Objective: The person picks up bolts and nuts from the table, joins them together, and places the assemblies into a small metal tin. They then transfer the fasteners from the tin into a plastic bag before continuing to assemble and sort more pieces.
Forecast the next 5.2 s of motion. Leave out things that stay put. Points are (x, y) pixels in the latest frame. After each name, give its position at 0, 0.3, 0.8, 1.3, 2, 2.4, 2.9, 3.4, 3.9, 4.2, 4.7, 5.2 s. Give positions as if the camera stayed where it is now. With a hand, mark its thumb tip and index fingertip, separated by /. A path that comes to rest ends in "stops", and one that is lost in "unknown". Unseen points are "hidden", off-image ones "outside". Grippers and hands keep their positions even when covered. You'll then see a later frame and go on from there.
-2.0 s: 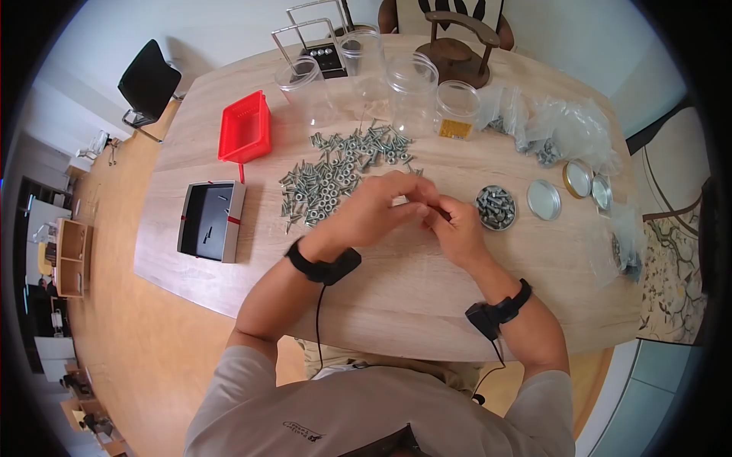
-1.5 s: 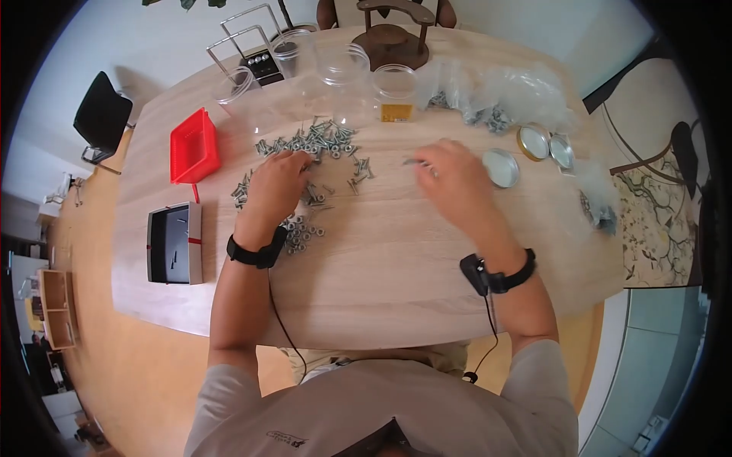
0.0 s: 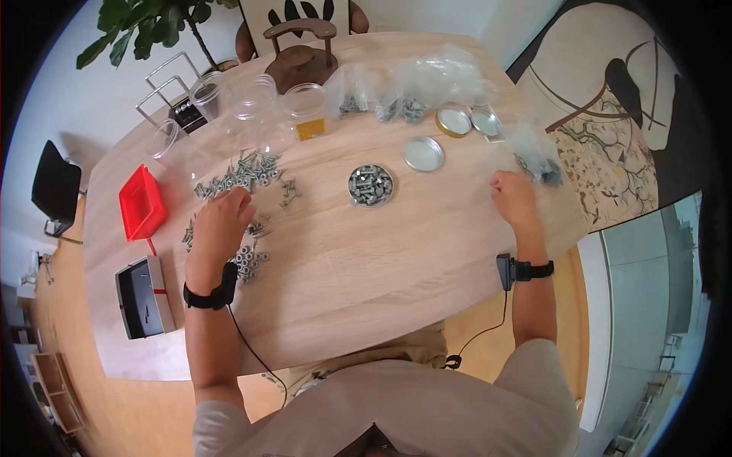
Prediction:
shallow round metal tin: (371, 185) (371, 185) (371, 185) (371, 185) (371, 185) (370, 186) (341, 231) (325, 248) stops
small clear plastic bag: (503, 174) (462, 215) (373, 248) (362, 290) (446, 171) (398, 128) (356, 156) (327, 175) stops
left hand: (250, 208)/(244, 202) (292, 222)/(290, 205) (345, 248)/(342, 241) (353, 248)/(355, 239) (359, 231)/(364, 218) (363, 218)/(366, 212) (323, 254)/(322, 251) (315, 240)/(312, 235) (319, 236)/(320, 229) (320, 217)/(321, 205) (328, 246)/(330, 231) (324, 223)/(330, 213)
right hand: (495, 190)/(494, 180) (462, 220)/(456, 214) (390, 242)/(374, 221) (377, 252)/(375, 244) (467, 166)/(469, 154) (431, 126)/(432, 111) (370, 178)/(359, 169) (344, 201)/(334, 184) (341, 207)/(331, 188) stops

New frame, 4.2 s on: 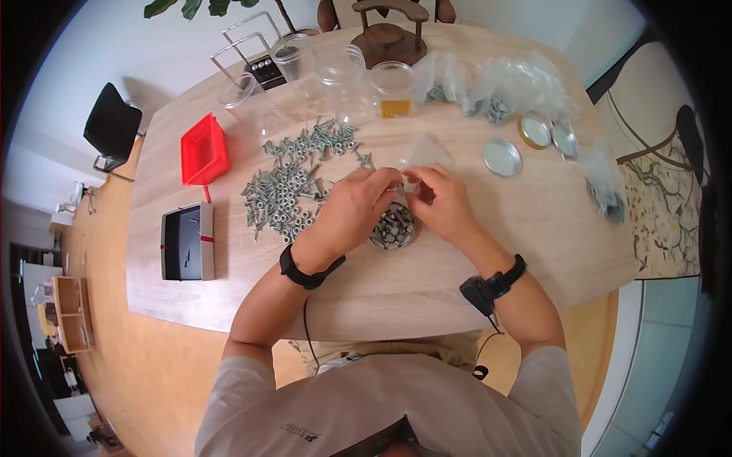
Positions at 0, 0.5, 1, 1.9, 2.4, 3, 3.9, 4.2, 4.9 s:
small clear plastic bag: (421, 159) (425, 160) (422, 159) (423, 160) (423, 162) (421, 165) (426, 184) (424, 178) (409, 186)
left hand: (394, 198)/(397, 186) (394, 229)/(399, 214) (396, 205)/(404, 196) (394, 227)/(391, 223) (386, 195)/(379, 186) (394, 183)/(388, 184) (408, 235)/(403, 225) (393, 214)/(392, 204) (381, 233)/(384, 222)
right hand: (410, 197)/(405, 172) (413, 189)/(408, 168) (411, 194)/(406, 171) (411, 194)/(408, 172) (411, 194)/(405, 173) (417, 186)/(407, 166) (430, 180)/(420, 174) (435, 176)/(426, 168) (419, 187)/(411, 177)

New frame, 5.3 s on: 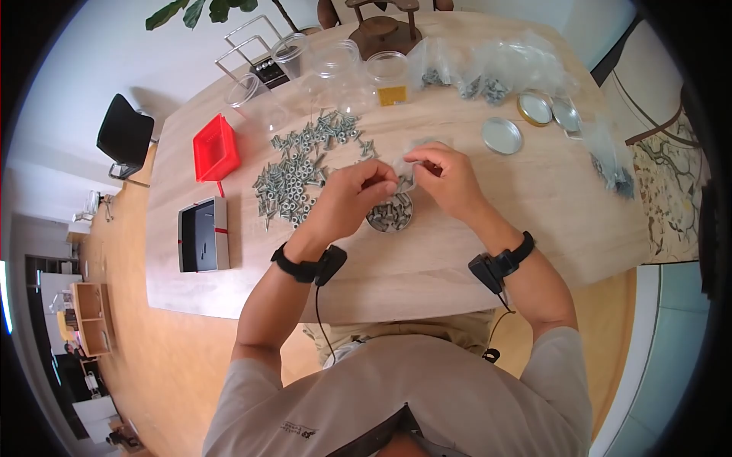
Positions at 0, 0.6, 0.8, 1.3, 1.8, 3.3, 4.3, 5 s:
left hand: (387, 188)/(387, 184) (377, 199)/(372, 188) (390, 186)/(386, 175) (370, 196)/(365, 190) (375, 214)/(379, 205) (402, 162)/(393, 163) (384, 195)/(382, 183) (385, 217)/(386, 203)
right hand: (417, 167)/(409, 159) (417, 168)/(409, 158) (419, 167)/(410, 158) (418, 167)/(410, 159) (418, 167)/(410, 159) (425, 156)/(415, 150) stops

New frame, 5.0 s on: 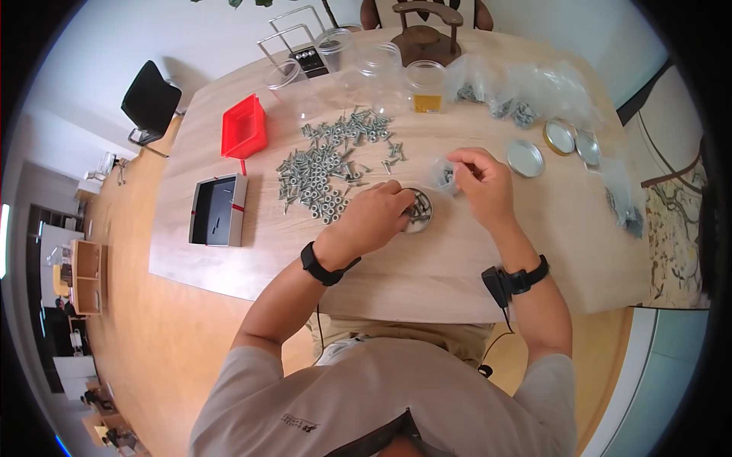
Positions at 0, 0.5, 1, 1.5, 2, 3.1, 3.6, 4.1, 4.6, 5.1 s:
small clear plastic bag: (446, 176) (441, 180) (442, 179) (444, 176) (442, 178) (444, 178) (446, 178) (451, 174) (532, 173) (566, 186)
left hand: (405, 218)/(408, 205) (428, 184)/(423, 173) (407, 203)/(409, 189) (421, 215)/(417, 205) (415, 191)/(410, 184) (415, 207)/(416, 199) (438, 175)/(432, 169) (444, 169)/(436, 164) (448, 206)/(448, 194) (377, 210)/(379, 204)
right hand: (457, 167)/(449, 160) (451, 169)/(443, 161) (454, 171)/(447, 161) (461, 164)/(452, 156) (453, 171)/(445, 161) (458, 167)/(452, 156) (456, 168)/(449, 157) (458, 172)/(454, 155) (549, 154)/(550, 151) (564, 176)/(570, 167)

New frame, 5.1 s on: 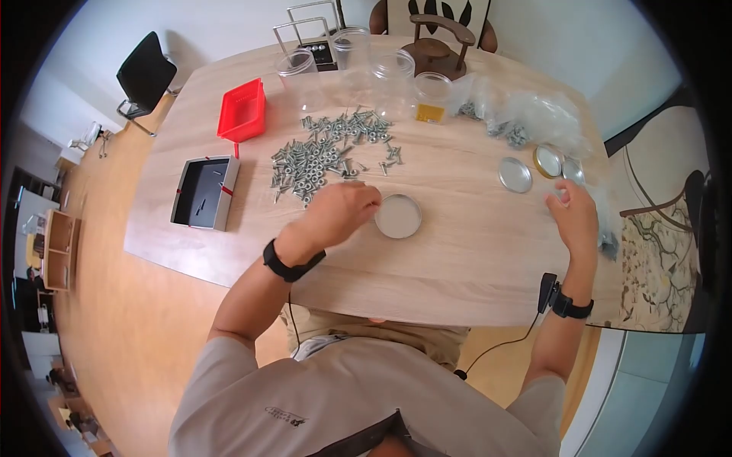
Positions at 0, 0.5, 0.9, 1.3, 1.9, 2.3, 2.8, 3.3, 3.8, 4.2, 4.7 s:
left hand: (373, 207)/(375, 202) (338, 168)/(342, 162) (377, 167)/(377, 161) (362, 166)/(352, 164) (383, 171)/(384, 165) (382, 171)/(393, 157) (381, 168)/(384, 157) stops
right hand: (551, 196)/(556, 189) (395, 207)/(395, 189) (388, 166)/(381, 165) (391, 173)/(393, 166) (387, 179)/(387, 171) (385, 178)/(386, 179) (384, 176)/(383, 179) (387, 172)/(382, 176) stops

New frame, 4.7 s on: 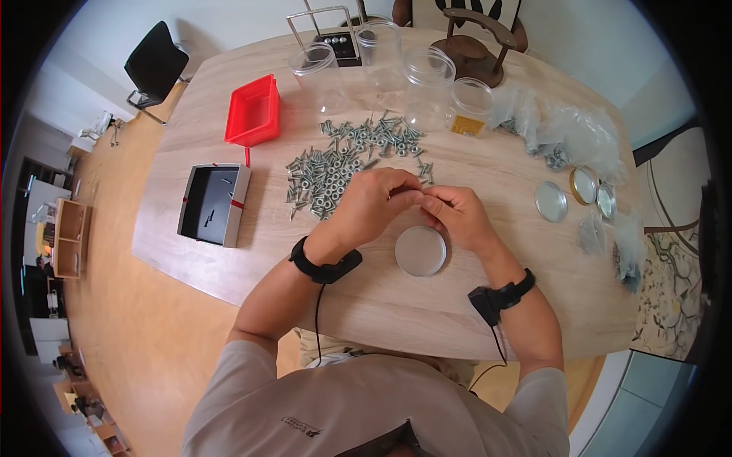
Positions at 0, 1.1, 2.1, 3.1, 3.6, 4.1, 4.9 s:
silver bolt: (421, 194) (418, 197) (422, 257) stops
silver hex nut: hidden (416, 196) (422, 265) stops
silver bolt: hidden hidden hidden (377, 170) (399, 195) (401, 194) (406, 201)
silver hex nut: hidden hidden (431, 180) (392, 166) (410, 193) (409, 194) (414, 200)
left hand: (415, 197)/(417, 187) (422, 195)/(426, 175) (360, 171)/(356, 166) (372, 176)/(369, 171) (394, 200)/(396, 191) (394, 202)/(397, 195) (400, 207)/(401, 198)
right hand: (422, 197)/(412, 200) (421, 197)/(415, 207) (433, 181)/(431, 177) (395, 168)/(390, 160) (413, 187)/(403, 189) (412, 188)/(405, 189) (413, 194)/(416, 212)

